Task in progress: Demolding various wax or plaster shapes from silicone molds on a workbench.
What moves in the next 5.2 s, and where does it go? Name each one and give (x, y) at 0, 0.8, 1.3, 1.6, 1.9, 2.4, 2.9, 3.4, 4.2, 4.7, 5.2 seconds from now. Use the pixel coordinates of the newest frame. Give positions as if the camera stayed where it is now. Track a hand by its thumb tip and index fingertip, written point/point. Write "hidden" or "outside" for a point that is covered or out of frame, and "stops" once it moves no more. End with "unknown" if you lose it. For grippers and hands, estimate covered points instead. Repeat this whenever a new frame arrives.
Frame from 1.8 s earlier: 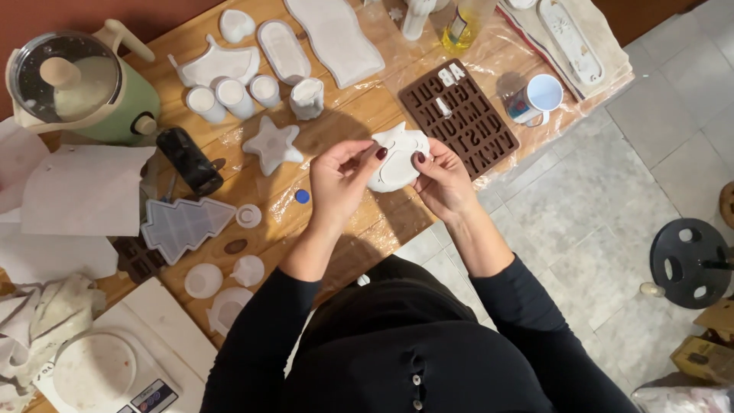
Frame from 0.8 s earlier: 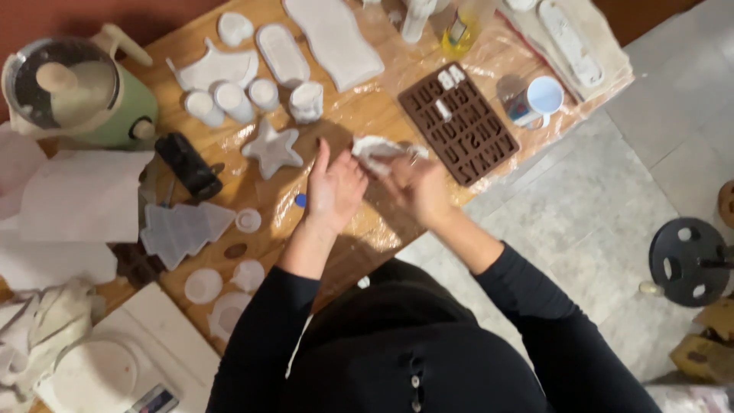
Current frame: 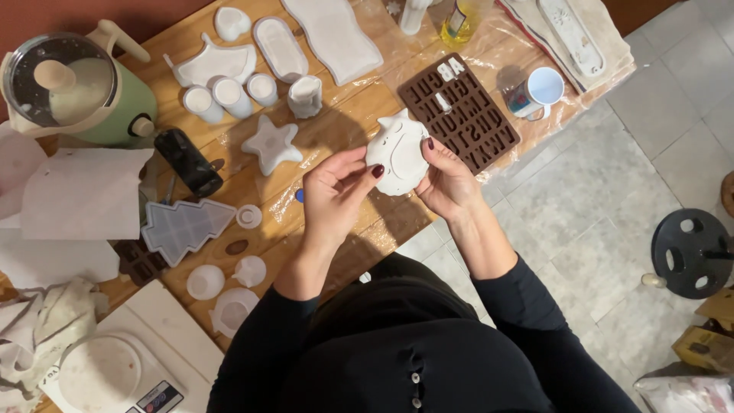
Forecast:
white shell-shaped plaster dish: (398, 154) (373, 178) (359, 250) (370, 242) (365, 244) (372, 192) (490, 81) (493, 58) (496, 48) stops
small textured plaster ball: hidden (411, 155) (411, 155) (411, 155) (411, 155) (411, 155) (411, 155) (411, 155) (400, 158) (530, 65) (524, 76)
left hand: (377, 172)/(373, 151) (339, 173)/(358, 158) (352, 235)/(351, 235) (360, 238)/(354, 230) (355, 232)/(353, 211) (344, 212)/(343, 206) (314, 196)/(327, 199) (303, 216)/(306, 212) (330, 222)/(329, 213) (327, 218)/(328, 211) (333, 224)/(332, 215)
right hand: (431, 144)/(409, 132) (381, 193)/(380, 182) (386, 238)/(383, 229) (389, 241)/(385, 235) (384, 238)/(379, 233) (395, 194)/(391, 182) (519, 75)/(517, 76) (509, 55)/(511, 54) (403, 173)/(396, 145) (525, 76)/(537, 50) (522, 90)/(529, 53)

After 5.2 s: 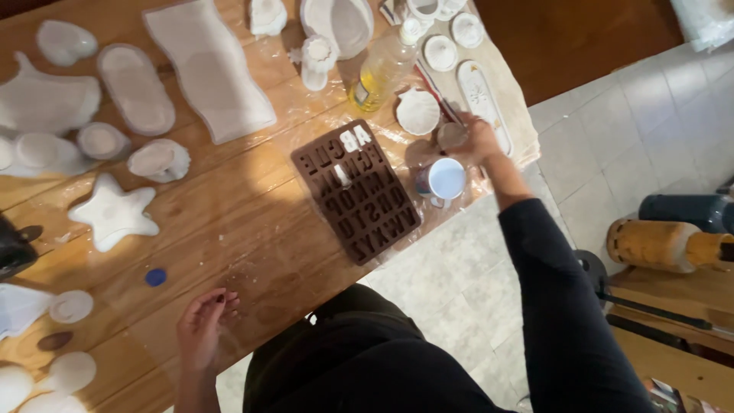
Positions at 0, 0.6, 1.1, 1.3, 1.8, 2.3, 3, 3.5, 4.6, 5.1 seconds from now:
small textured plaster ball: (452, 135) (474, 120) stops
filled star-shaped silicone mold: (114, 213) (114, 213) (114, 213) (120, 206) (148, 234) (276, 268) (287, 284) (287, 286) (299, 274) (294, 284)
left hand: (219, 303)/(221, 291) (178, 352)/(180, 340) (147, 376)/(155, 365) (148, 374)/(157, 361) (75, 354)/(73, 341) (237, 283)/(237, 264) (256, 287)/(258, 279) (252, 289)/(254, 280) (268, 260)/(278, 263) (270, 270)/(269, 249)
right hand: (447, 151)/(459, 112) (244, 230)/(235, 217) (153, 235)/(155, 213) (146, 232)/(148, 214) (196, 246)/(188, 226) (291, 290)/(290, 286) (295, 299)/(292, 286) (294, 300)/(288, 291) (303, 286)/(303, 282) (296, 294)/(297, 288)

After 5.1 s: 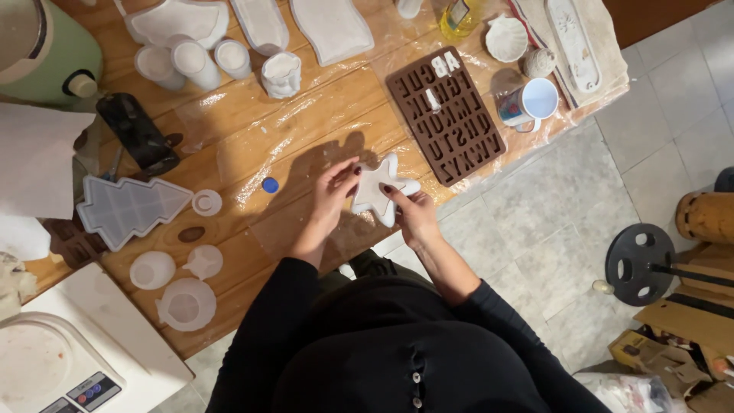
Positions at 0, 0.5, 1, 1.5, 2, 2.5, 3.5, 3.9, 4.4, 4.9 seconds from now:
filled star-shaped silicone mold: (380, 188) (381, 191) (380, 194) (380, 196) (381, 195) (380, 198) (385, 165) (380, 170) (376, 173) (372, 176)
left hand: (358, 176)/(356, 159) (366, 182)/(367, 168) (360, 178)/(361, 173) (361, 181)/(362, 178) (358, 178)/(359, 176) (360, 183)/(360, 181) (355, 162)/(351, 147) (359, 166)/(357, 158) (354, 168)/(350, 162) (349, 160)/(350, 161)
right hand: (387, 190)/(385, 188) (389, 193)/(385, 186) (388, 191)/(383, 187) (392, 192)/(385, 189) (392, 195)/(385, 190) (393, 194)/(387, 189) (387, 178)/(383, 165) (384, 181)/(378, 170) (381, 180)/(377, 173) (377, 182)/(373, 175)

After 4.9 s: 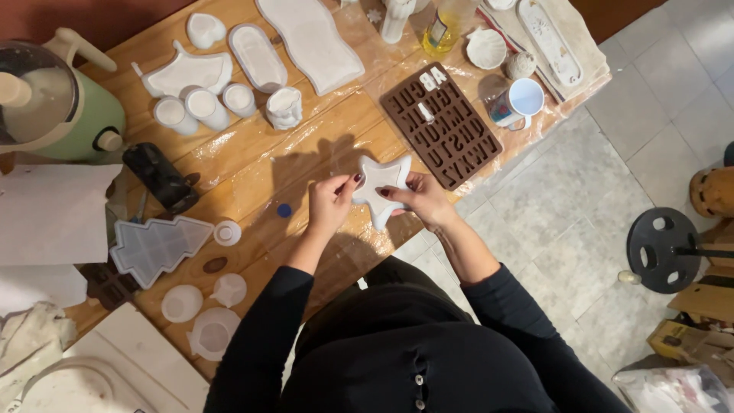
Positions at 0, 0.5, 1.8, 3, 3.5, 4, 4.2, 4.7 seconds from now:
filled star-shaped silicone mold: (382, 188) (394, 188) (382, 176) (381, 190) (377, 188) (388, 191) (387, 194) (375, 173)
left hand: (359, 177)/(359, 178) (370, 183)/(367, 181) (356, 180)/(352, 154) (366, 175)/(361, 157) (351, 165)/(354, 157) (370, 170)/(372, 161) (370, 168)/(374, 160) (366, 176)/(344, 153)
right hand: (387, 193)/(382, 187) (404, 202)/(392, 179) (393, 179)/(393, 165) (382, 187)/(380, 182) (381, 190)/(378, 182) (401, 192)/(391, 179) (403, 195)/(389, 178) (388, 176)/(381, 172)

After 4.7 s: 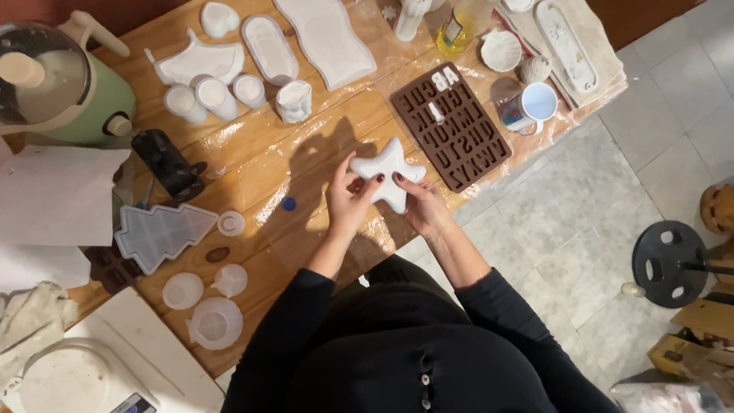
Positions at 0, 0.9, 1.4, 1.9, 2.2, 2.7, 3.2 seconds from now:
filled star-shaped silicone mold: (388, 174) (382, 173) (386, 182) (389, 185) (385, 190) stops
left hand: (378, 177)/(357, 152) (349, 170)/(348, 171) (379, 183)/(377, 162) (368, 171)/(367, 169) (360, 170)/(359, 170) (369, 182)/(366, 189) (355, 170)/(358, 175)
right hand: (401, 177)/(394, 173) (390, 181)/(391, 173) (407, 186)/(397, 165) (389, 193)/(389, 179) (390, 194)/(388, 179) stops

